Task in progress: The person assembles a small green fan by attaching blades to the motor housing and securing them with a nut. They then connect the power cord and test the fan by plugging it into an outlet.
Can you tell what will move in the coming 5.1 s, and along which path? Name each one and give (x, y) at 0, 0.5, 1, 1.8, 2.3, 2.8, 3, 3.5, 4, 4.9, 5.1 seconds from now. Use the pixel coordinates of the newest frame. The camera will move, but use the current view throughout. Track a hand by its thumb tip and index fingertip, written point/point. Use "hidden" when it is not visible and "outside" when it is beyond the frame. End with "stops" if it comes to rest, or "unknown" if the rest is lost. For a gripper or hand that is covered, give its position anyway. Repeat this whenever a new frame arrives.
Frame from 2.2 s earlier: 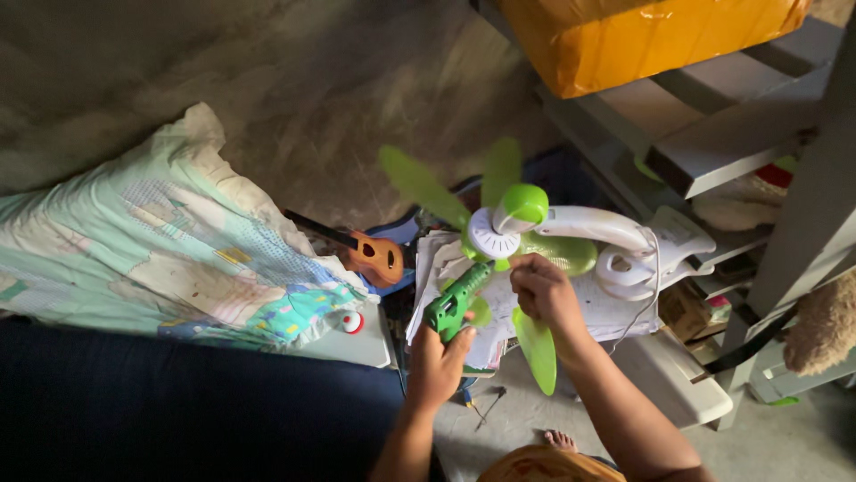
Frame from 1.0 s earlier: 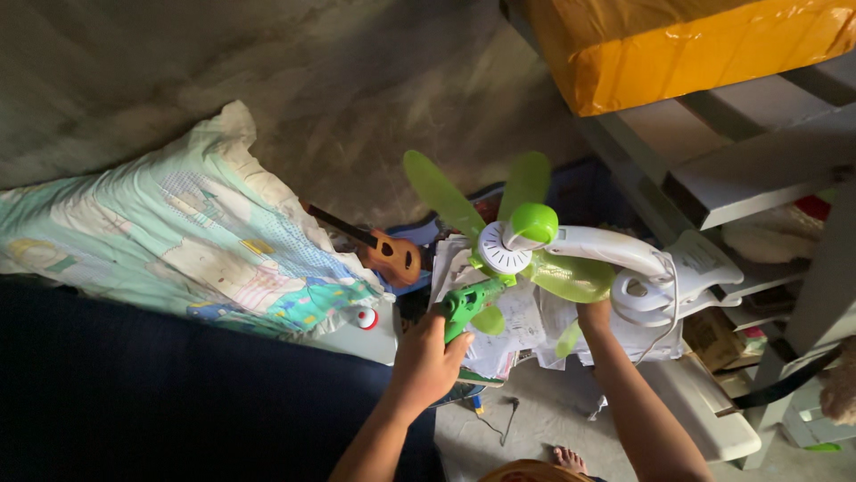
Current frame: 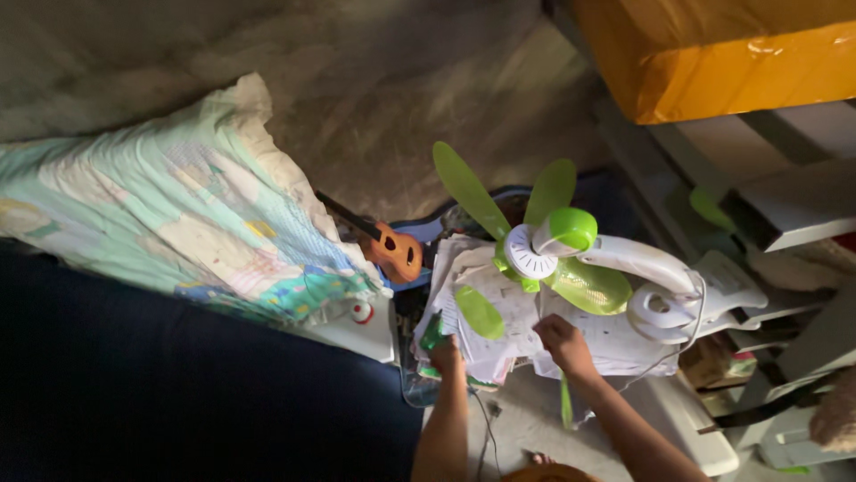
translucent green fan blade: (566, 399) (532, 393) (513, 362) (518, 359) (525, 357) (523, 354) (518, 353) (524, 356) (524, 351) (515, 350) (516, 350)
left hand: (448, 325)/(441, 337) (481, 362)/(502, 350) (505, 323)/(512, 319) (510, 316)/(515, 308) (515, 313)/(521, 307) (514, 312)/(518, 310) (513, 311)/(517, 312) (512, 316)/(519, 311) (516, 307)/(522, 307) (514, 298)/(514, 307) (513, 299)/(514, 305)
right hand: (542, 326)/(538, 329) (565, 321)/(549, 320) (579, 296)/(588, 268) (527, 269)/(540, 239) (523, 259)/(532, 235) (526, 254)/(530, 243) (527, 253)/(531, 243) (527, 253)/(533, 243) (530, 251)/(537, 232) (530, 256)/(534, 238) (526, 257)/(533, 240)

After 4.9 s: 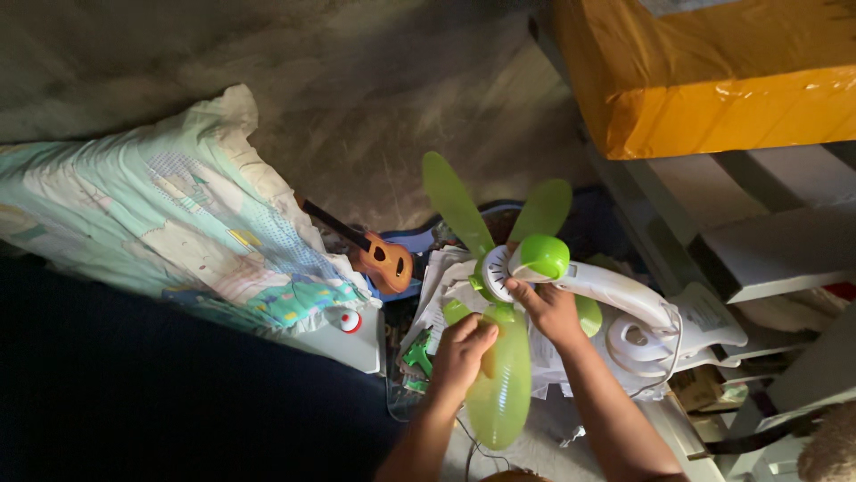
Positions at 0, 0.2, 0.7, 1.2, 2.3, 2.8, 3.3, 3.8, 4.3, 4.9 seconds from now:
white and green clip fan: (583, 280) (590, 278) (587, 278) (589, 286) (613, 277) (604, 266) (596, 268) (621, 287) (626, 291) (621, 294)
translucent green fan blade: (499, 380) (500, 380) (500, 381) (495, 384) (525, 371) (517, 366) (506, 368) (543, 386) (549, 385) (541, 388)
translucent green fan blade: (456, 313) (456, 313) (456, 313) (456, 313) (456, 313) (456, 313) (467, 309) (432, 302) (450, 311) (450, 310)
left hand: (496, 328)/(496, 336) (495, 328)/(497, 334) (497, 329)/(498, 337) (496, 328)/(498, 335) (440, 306)/(443, 311) (477, 316)/(455, 312) (477, 317)/(463, 316) (406, 290)/(411, 282) (416, 287)/(420, 284) (414, 288)/(420, 283)
right hand: (511, 284)/(515, 266) (508, 285)/(514, 267) (506, 283)/(511, 271) (502, 287)/(506, 254) (525, 279)/(528, 267) (514, 267)/(526, 234) (512, 270)/(520, 245) (539, 299)/(557, 246) (538, 302)/(540, 252) (535, 306)/(537, 258)

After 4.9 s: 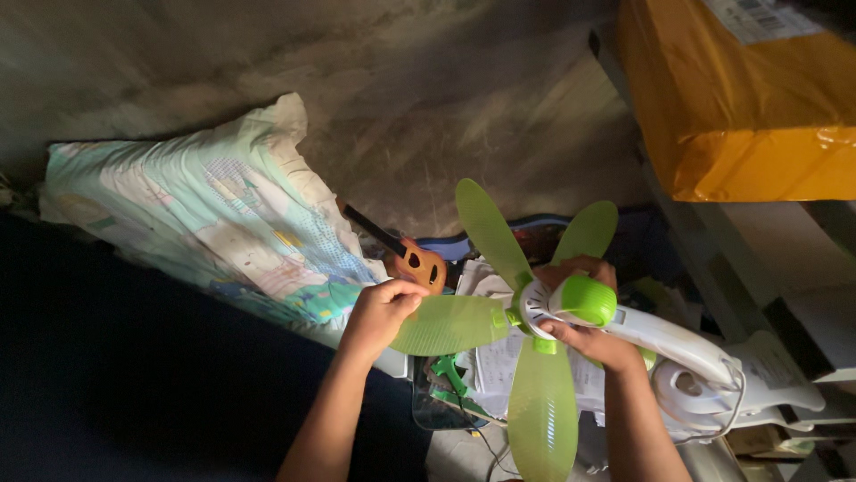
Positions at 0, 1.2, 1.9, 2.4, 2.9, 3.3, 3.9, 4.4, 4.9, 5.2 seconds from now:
white and green clip fan: (631, 325) (629, 328) (626, 327) (634, 321) (638, 322) (631, 323) (600, 287) (600, 287) (619, 301) (611, 314)
translucent green fan blade: (543, 414) (540, 416) (531, 414) (535, 404) (539, 406) (541, 409) (508, 364) (508, 364) (561, 383) (575, 390)
translucent green fan blade: (448, 325) (452, 323) (456, 322) (454, 306) (460, 312) (458, 317) (435, 277) (435, 277) (454, 316) (472, 338)
left hand: (418, 299)/(425, 294) (425, 296)/(430, 290) (427, 291)/(428, 282) (457, 325)/(465, 289) (489, 314)/(479, 282) (507, 348)/(482, 293) (436, 320)/(439, 324) (606, 400)/(613, 393) (640, 361)/(650, 362) (640, 354)/(653, 361)
right hand: (537, 329)/(544, 279) (539, 329)/(549, 280) (536, 322)/(546, 281) (545, 315)/(555, 278) (547, 316)/(556, 277) (555, 325)/(571, 264) (638, 392)/(646, 383) (711, 394)/(699, 370) (746, 432)/(716, 406) (729, 418)/(702, 394)

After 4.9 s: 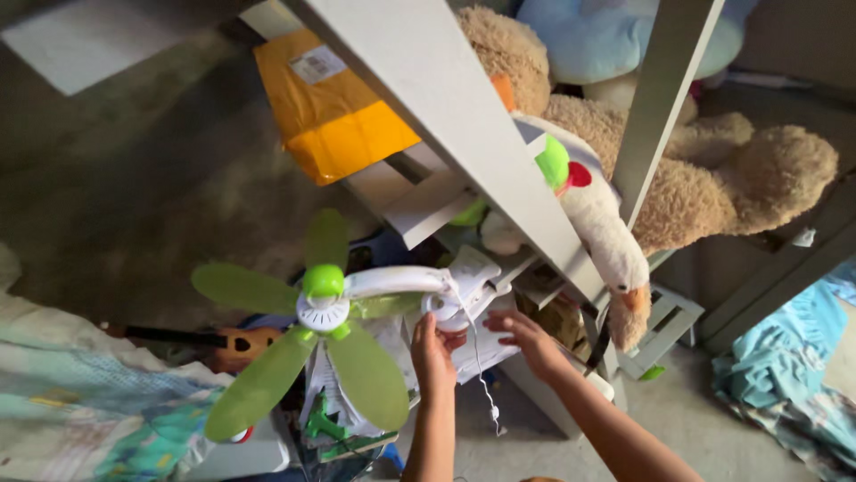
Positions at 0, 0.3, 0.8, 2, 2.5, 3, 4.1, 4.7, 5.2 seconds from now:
white and green clip fan: (381, 283) (385, 295) (387, 297) (409, 369) (460, 441) outside outside (444, 446) (377, 465)
translucent green fan blade: (368, 380) (385, 376) (391, 375) hidden hidden hidden hidden hidden hidden
translucent green fan blade: (259, 386) (292, 391) (305, 390) hidden hidden hidden hidden hidden hidden
left hand: (428, 316)/(439, 310) (426, 310)/(443, 307) (428, 302)/(443, 294) (419, 368)/(432, 363) (448, 430)/(481, 433) (406, 480)/outside outside (479, 467)/outside (427, 476)/(443, 465)
right hand: (509, 319)/(493, 311) (495, 317)/(482, 309) (489, 323)/(478, 309) (516, 356)/(478, 311) (552, 390)/(454, 379) (460, 461)/(414, 426) outside (478, 444)/(479, 433) (557, 449)/(514, 416)

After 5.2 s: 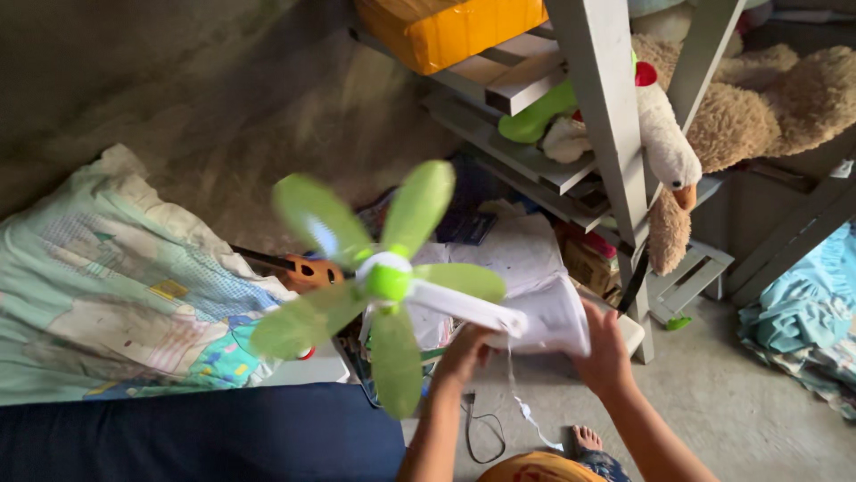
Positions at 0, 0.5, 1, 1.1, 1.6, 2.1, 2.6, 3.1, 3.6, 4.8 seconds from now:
white and green clip fan: (461, 307) (396, 285) (368, 133) (371, 102) (370, 87) (370, 112) (369, 125) (370, 126) (391, 194) (492, 274)
translucent green fan blade: hidden hidden (362, 240) (353, 205) (351, 199) (365, 216) (372, 223) (381, 211) hidden hidden
translucent green fan blade: hidden hidden (261, 240) (247, 193) (239, 184) (278, 212) (288, 230) (299, 245) hidden hidden
left hand: (499, 327)/(508, 332) (423, 287)/(446, 272) (424, 161)/(435, 179) (425, 140)/(434, 155) (421, 138)/(454, 158) (424, 147)/(448, 155) (411, 152)/(442, 155) (426, 133)/(440, 140) (401, 188)/(411, 190) (488, 265)/(513, 264)
right hand: (613, 308)/(572, 295) (543, 302)/(526, 245) (542, 209)/(544, 177) (540, 209)/(539, 182) (519, 204)/(515, 185) (517, 209)/(508, 197) (524, 208)/(512, 197) (513, 222)/(503, 218) (514, 231)/(504, 233) (538, 232)/(521, 251)

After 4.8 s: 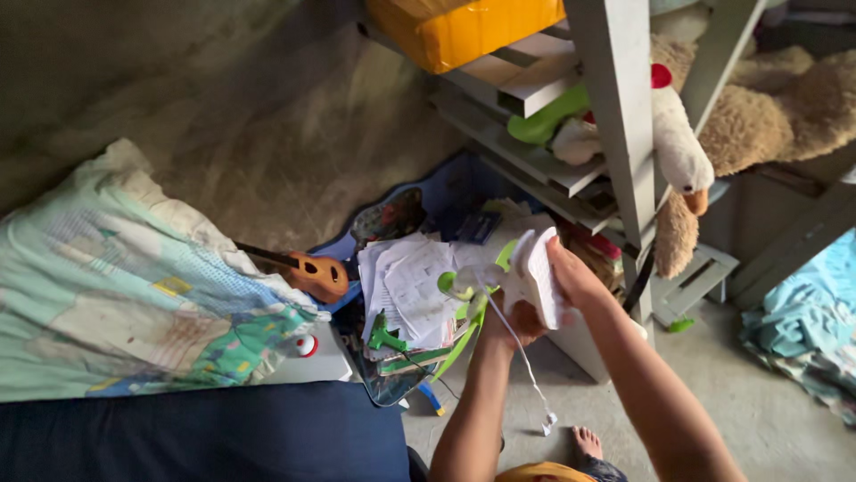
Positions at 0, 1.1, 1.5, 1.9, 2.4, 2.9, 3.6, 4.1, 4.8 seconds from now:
white and green clip fan: (506, 281) (594, 313) (611, 331) (658, 338) (699, 356) (704, 374) (772, 423) (843, 407) outside
green glue gun: (384, 336) (384, 336) (384, 336) (384, 336) (384, 336) (390, 337) outside outside outside
left hand: (503, 272)/(528, 272) (588, 311)/(574, 302) (610, 339)/(594, 323) (675, 383)/(659, 364) (412, 324)/(415, 338) (400, 330)/(407, 340) (843, 330)/(836, 334) outside outside
right hand: (554, 241)/(535, 258) (629, 307)/(598, 303) (662, 326)/(616, 314) (696, 344)/(666, 326) (754, 334)/(707, 322) (765, 373)/(740, 354) (822, 393)/(806, 372) outside outside

